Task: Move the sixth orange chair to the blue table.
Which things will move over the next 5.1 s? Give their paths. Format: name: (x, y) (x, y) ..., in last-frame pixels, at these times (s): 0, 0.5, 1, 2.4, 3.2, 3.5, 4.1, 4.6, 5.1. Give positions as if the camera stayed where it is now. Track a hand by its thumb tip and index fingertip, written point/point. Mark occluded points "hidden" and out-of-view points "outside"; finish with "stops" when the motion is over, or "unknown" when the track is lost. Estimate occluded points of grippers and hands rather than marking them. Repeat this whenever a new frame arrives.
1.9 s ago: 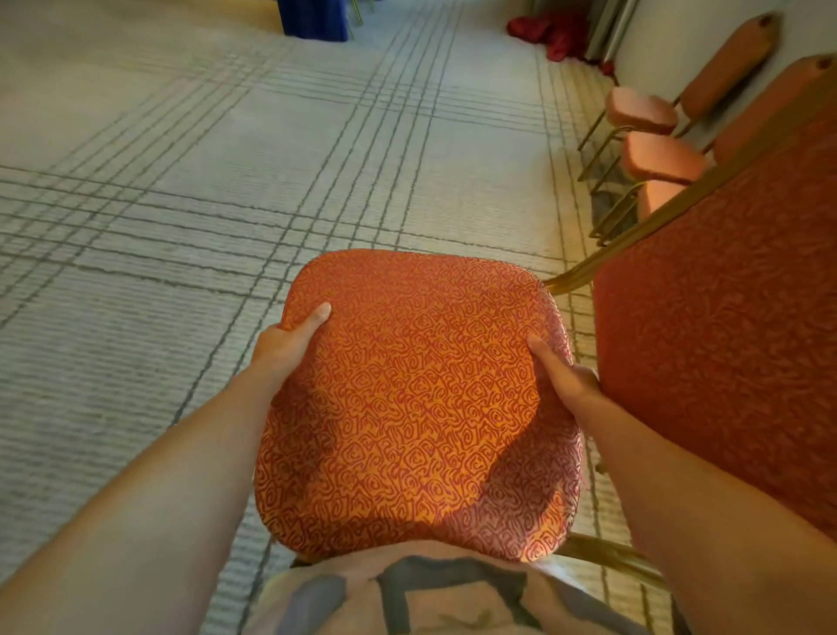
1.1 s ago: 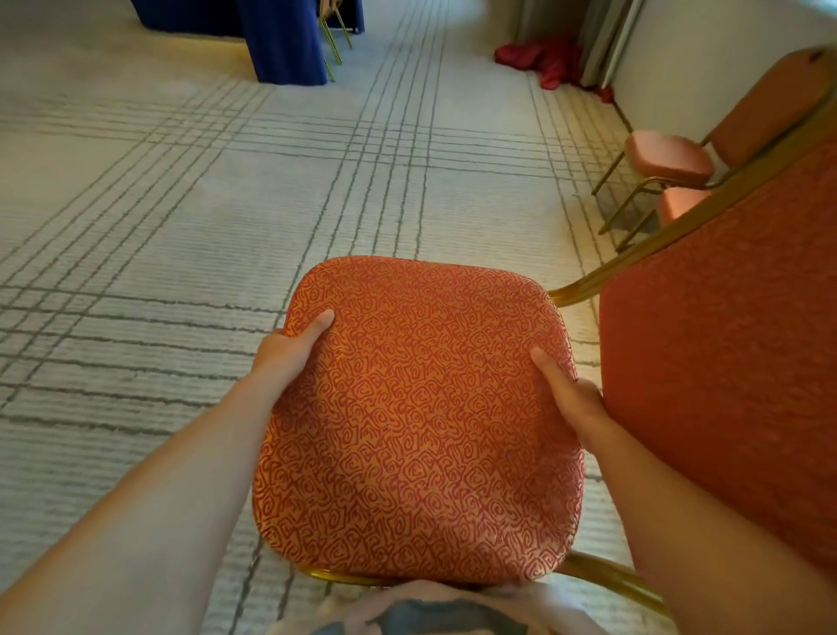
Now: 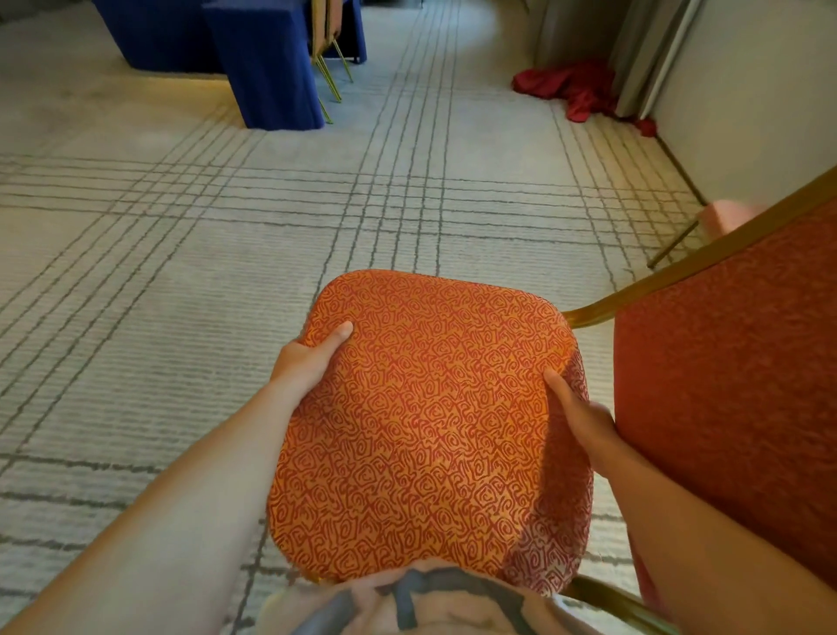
orange padded chair with gold frame: (447, 419) (436, 237) (447, 145) (414, 28) outside outside outside outside outside
left hand: (349, 317)/(328, 345) (369, 164)/(352, 198) (391, 103)/(377, 137) (381, 2)/(373, 25) outside outside outside outside outside
right hand: (544, 369)/(548, 399) (510, 205)/(514, 243) (494, 114)/(504, 149) (444, 11)/(452, 37) outside/(440, 3) outside outside outside outside

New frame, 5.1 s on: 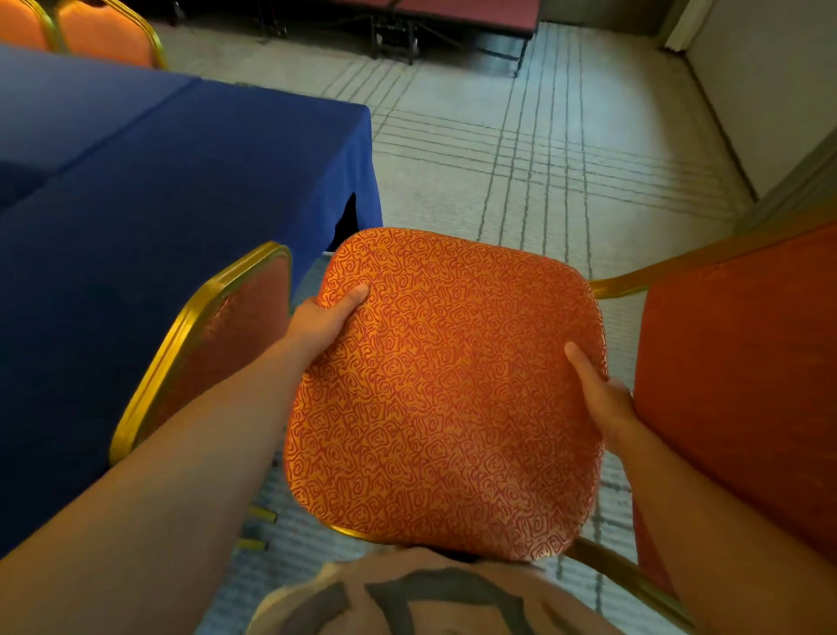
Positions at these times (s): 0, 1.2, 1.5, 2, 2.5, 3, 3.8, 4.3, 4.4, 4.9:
orange padded chair with gold frame: (460, 382) (428, 236) (420, 264) (422, 296) (425, 296) (424, 299) (430, 301) stops
left hand: (362, 283)/(338, 301) (376, 161)/(367, 183) (376, 197)/(366, 216) (385, 237)/(378, 251) (388, 244)/(379, 259) (388, 247)/(368, 259) (412, 208)/(400, 213) (439, 181)/(427, 187) (450, 179)/(438, 185) (453, 148)/(434, 156)
right hand: (566, 345)/(572, 371) (482, 199)/(487, 219) (470, 234)/(473, 245) (468, 271)/(472, 287) (467, 273)/(471, 287) (466, 280)/(481, 294) (468, 222)/(482, 225) (493, 188)/(501, 185) (504, 173)/(513, 167) (515, 139)/(515, 132)

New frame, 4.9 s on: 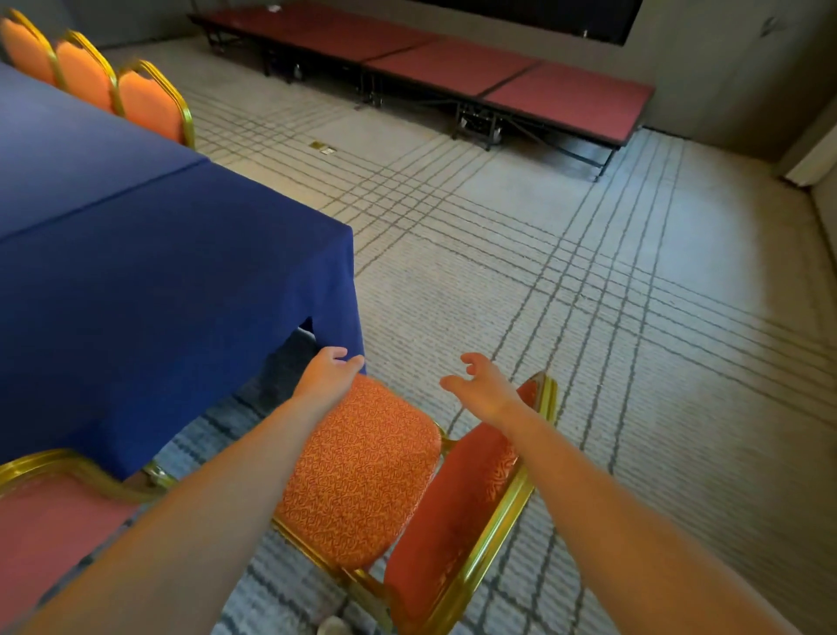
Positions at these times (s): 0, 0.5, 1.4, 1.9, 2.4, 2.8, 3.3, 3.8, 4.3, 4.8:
orange padded chair with gold frame: (369, 471) (369, 471) (369, 471) (366, 465) (362, 463) (353, 456) (315, 425) (310, 404) (322, 397) (319, 398)
left hand: (361, 355)/(346, 349) (375, 370)/(361, 377) (362, 501)/(341, 523) (384, 541)/(357, 582) (393, 545)/(381, 595) (380, 536)/(374, 583) (307, 480)/(295, 531) (228, 392)/(210, 439) (210, 369)/(187, 403) (211, 364)/(187, 392)
right hand: (442, 376)/(462, 351) (455, 367)/(458, 341) (448, 411)/(446, 395) (464, 428)/(467, 410) (463, 428)/(482, 421) (455, 415)/(479, 422) (393, 376)/(419, 386) (319, 318)/(343, 327) (297, 303)/(298, 305) (292, 301)/(305, 301)

